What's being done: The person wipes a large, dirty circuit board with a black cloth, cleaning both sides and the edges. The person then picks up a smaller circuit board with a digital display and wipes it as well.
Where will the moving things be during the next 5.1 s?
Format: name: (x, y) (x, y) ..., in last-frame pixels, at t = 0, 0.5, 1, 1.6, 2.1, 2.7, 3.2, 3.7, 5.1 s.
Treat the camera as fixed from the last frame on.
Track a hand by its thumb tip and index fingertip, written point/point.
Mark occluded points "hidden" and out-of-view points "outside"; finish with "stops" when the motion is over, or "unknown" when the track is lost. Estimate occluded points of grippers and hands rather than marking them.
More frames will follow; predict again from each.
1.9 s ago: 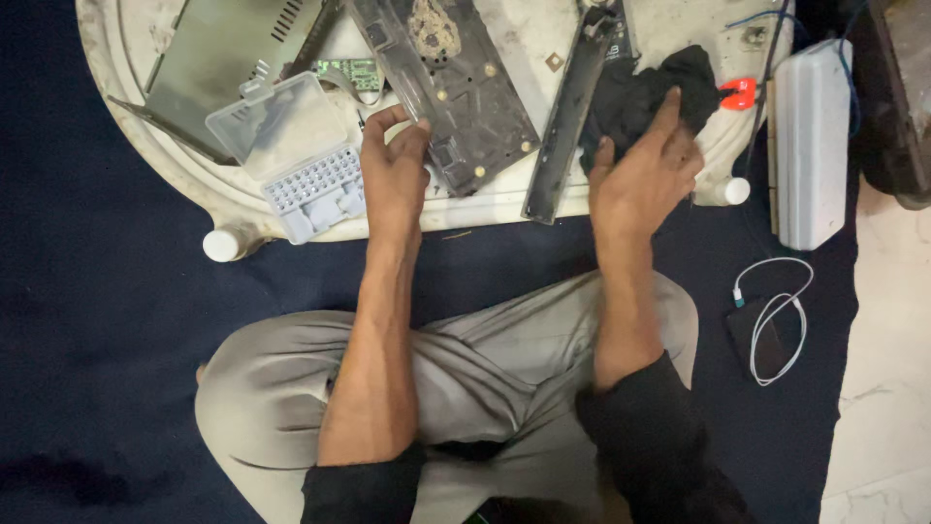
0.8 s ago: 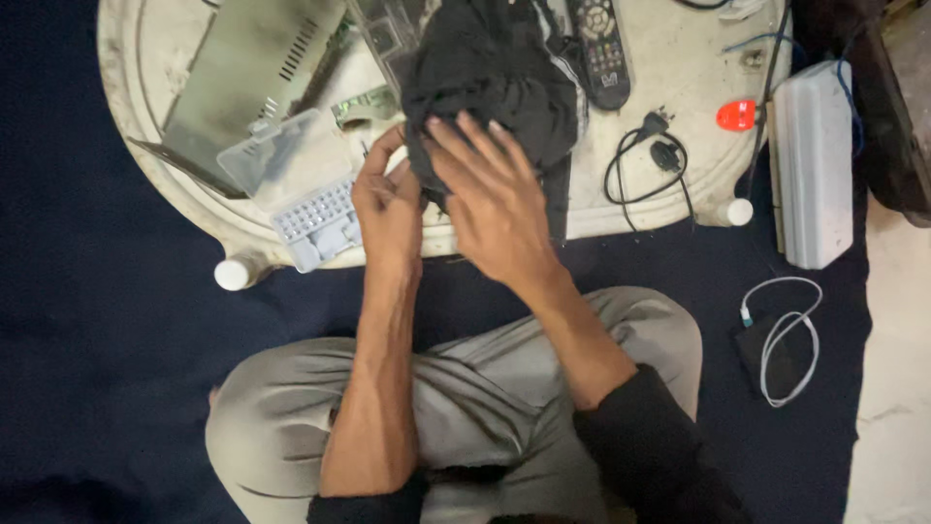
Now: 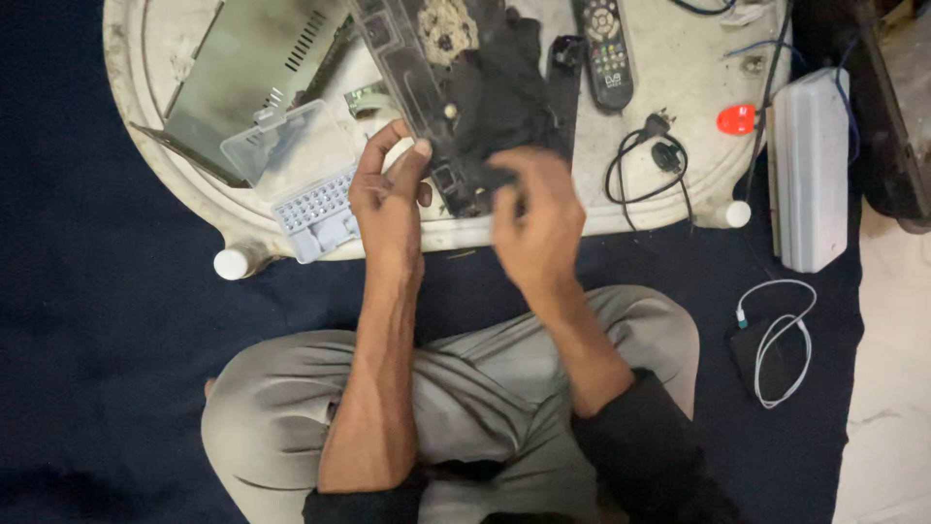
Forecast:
black cloth: (502, 102) (517, 121) (543, 98) (535, 94) (522, 113) (556, 108) (559, 93) (568, 86) (549, 151)
large dirty circuit board chassis: (444, 84) (440, 79) (457, 57) (458, 48) (418, 68) (418, 79) (446, 86) (463, 83) (433, 81)
left hand: (423, 148)/(413, 125) (420, 147)/(411, 126) (448, 159)/(436, 123) (449, 172)/(439, 129) (402, 144)/(386, 123) (408, 143)/(389, 119) (434, 151)/(421, 127) (447, 156)/(437, 129) (408, 134)/(397, 112)
right hand: (511, 186)/(500, 155) (464, 188)/(440, 126) (454, 156)/(416, 87) (461, 167)/(433, 94) (466, 215)/(450, 155) (487, 172)/(480, 96) (498, 131)/(503, 57) (502, 122)/(509, 45) (597, 114)/(566, 90)

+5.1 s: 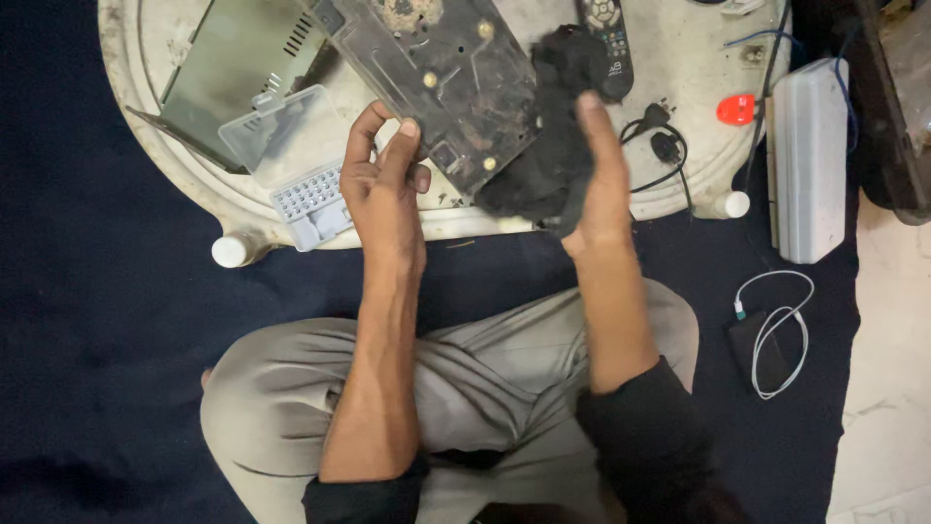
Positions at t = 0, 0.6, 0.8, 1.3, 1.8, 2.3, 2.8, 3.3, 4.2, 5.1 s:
black cloth: (550, 146) (531, 173) (548, 179) (523, 142) (531, 129) (537, 125) (542, 115) (546, 99) (482, 202) (399, 169)
large dirty circuit board chassis: (433, 73) (434, 74) (432, 75) (428, 75) (411, 69) (424, 73) (428, 78) (433, 78) (420, 76) (438, 67)
left hand: (409, 126)/(397, 104) (395, 120)/(386, 95) (394, 123)/(382, 98) (396, 122)/(383, 98) (384, 121)/(370, 100) (395, 127)/(384, 104) (403, 130)/(390, 106) (408, 132)/(393, 106) (392, 124)/(379, 97) (394, 149)/(385, 123)
right hand: (599, 108)/(568, 84) (577, 126)/(545, 124) (585, 136)/(566, 132) (495, 174)/(516, 130) (519, 152)/(521, 118) (522, 151)/(528, 118) (520, 159)/(529, 123) (524, 154)/(530, 110) (524, 148)/(497, 129) (437, 225)/(440, 197)

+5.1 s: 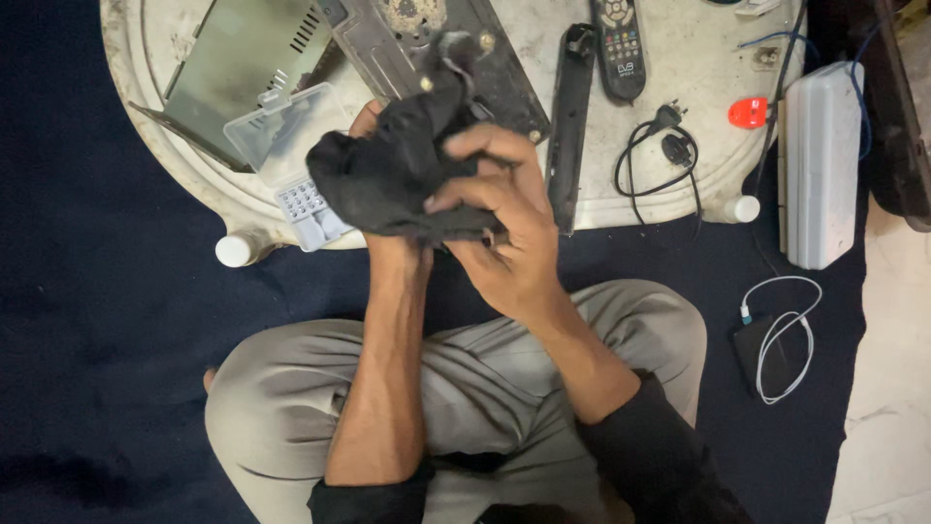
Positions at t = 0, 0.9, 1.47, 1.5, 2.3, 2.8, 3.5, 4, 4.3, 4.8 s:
black cloth: (404, 163) (458, 117) (433, 80) (429, 90) (458, 120) (457, 131) (457, 126) (462, 133) (433, 127) (518, 160)
large dirty circuit board chassis: (444, 58) (444, 44) (465, 65) (465, 61) (476, 62) (498, 74) (481, 74) (474, 82) (482, 97) (473, 86)
left hand: (398, 142)/(389, 115) (410, 133)/(399, 97) (414, 135)/(411, 103) (413, 138)/(409, 103) (428, 145)/(415, 96) (417, 139)/(414, 101) (462, 171)/(445, 109) (494, 168)/(442, 125) (459, 163)/(439, 113) (520, 190)/(519, 122)
right hand: (442, 221)/(446, 193) (501, 156)/(504, 108) (467, 150)/(461, 97) (462, 148)/(447, 104) (495, 147)/(555, 57) (484, 159)/(552, 74) (458, 178)/(535, 100) (517, 169)/(532, 110) (531, 173)/(532, 107) (526, 164)/(539, 104)

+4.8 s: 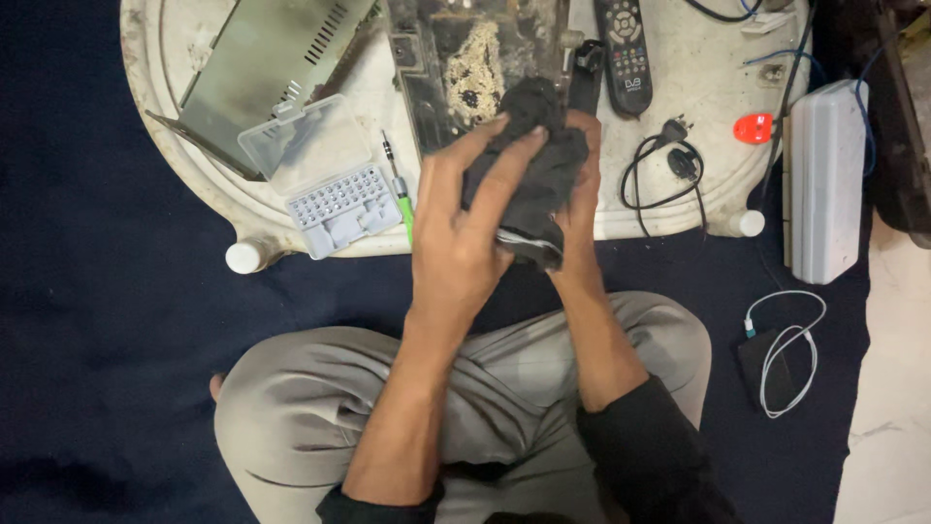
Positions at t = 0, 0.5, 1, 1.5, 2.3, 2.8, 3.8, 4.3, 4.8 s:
black cloth: (527, 172) (496, 123) (428, 115) (520, 123) (435, 109) (460, 113) (513, 150) (554, 181) (567, 187)
large dirty circuit board chassis: (483, 102) (456, 87) (477, 112) (467, 81) (510, 107) (534, 113) (555, 93) (588, 80) (568, 77)
left hand: (528, 201)/(529, 136) (509, 154)/(490, 77) (443, 161)/(404, 56) (473, 154)/(488, 68) (442, 169)/(414, 44) (466, 159)/(450, 54) (482, 195)/(481, 80) (516, 201)/(549, 109) (548, 201)/(568, 119)
right hand: (533, 176)/(545, 119) (524, 162)/(541, 130) (526, 154)/(545, 127) (523, 151)/(552, 115) (565, 131)/(566, 110) (595, 130)/(581, 103) (618, 129)/(602, 91) (647, 118)/(606, 97) (633, 121)/(595, 98)

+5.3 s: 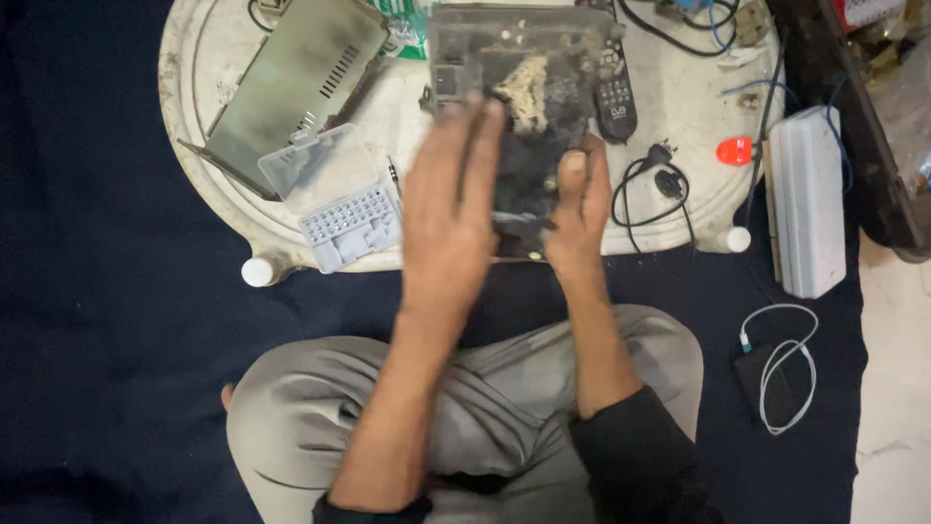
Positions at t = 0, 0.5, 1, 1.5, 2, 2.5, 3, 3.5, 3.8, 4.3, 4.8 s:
black cloth: (502, 175) (560, 235) (535, 184) (528, 216) (533, 233) (550, 229) (533, 217) (535, 239) (565, 261) (549, 249) (547, 247)
large dirty circuit board chassis: (521, 128) (539, 131) (543, 120) (572, 123) (580, 121) (581, 120) (602, 123) (595, 127) (604, 130) (610, 126) (601, 123)
left hand: (496, 173)/(495, 102) (556, 234)/(577, 174) (518, 207)/(517, 141) (511, 220)/(510, 157) (538, 251)/(536, 198) (540, 244)/(550, 182) (504, 228)/(506, 172) (505, 249)/(505, 187) (542, 265)/(552, 207) (522, 261)/(527, 201) (515, 260)/(522, 199)
right hand: (577, 164)/(560, 141) (600, 153)/(569, 155) (562, 182)/(589, 151) (625, 156)/(587, 138) (634, 153)/(587, 135) (635, 153)/(586, 139) (649, 165)/(608, 134) (650, 162)/(605, 132) (653, 166)/(606, 140) (647, 172)/(613, 138) (629, 172)/(626, 143)

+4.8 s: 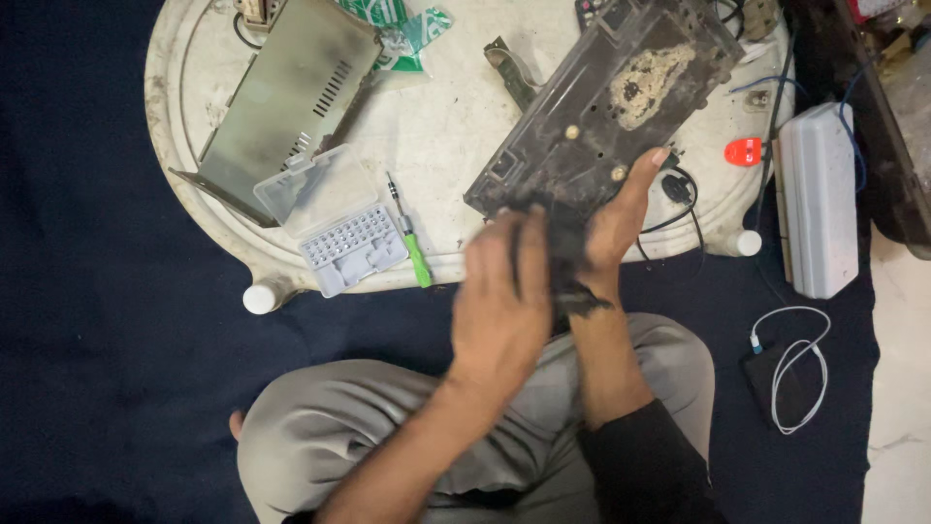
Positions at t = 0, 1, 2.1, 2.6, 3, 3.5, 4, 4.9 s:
black cloth: (556, 255) (510, 206) (545, 239) (531, 217) (534, 290) (539, 222) (544, 286) (527, 235)
large dirty circuit board chassis: (611, 116) (568, 111) (547, 113) (526, 128) (537, 120) (530, 126) (566, 119) (566, 103)
left hand: (523, 267)/(529, 206) (487, 266)/(488, 176) (517, 269)/(542, 203) (520, 220)/(532, 173) (503, 283)/(515, 250) (515, 227)/(530, 177) (509, 315)/(535, 258) (525, 230)/(494, 183)
right hand: (642, 171)/(637, 136) (618, 154)/(587, 128) (563, 158)/(550, 151) (543, 182)/(538, 184) (556, 171)/(549, 175) (567, 179)/(545, 182) (574, 158)/(570, 160) (559, 163)/(550, 164)

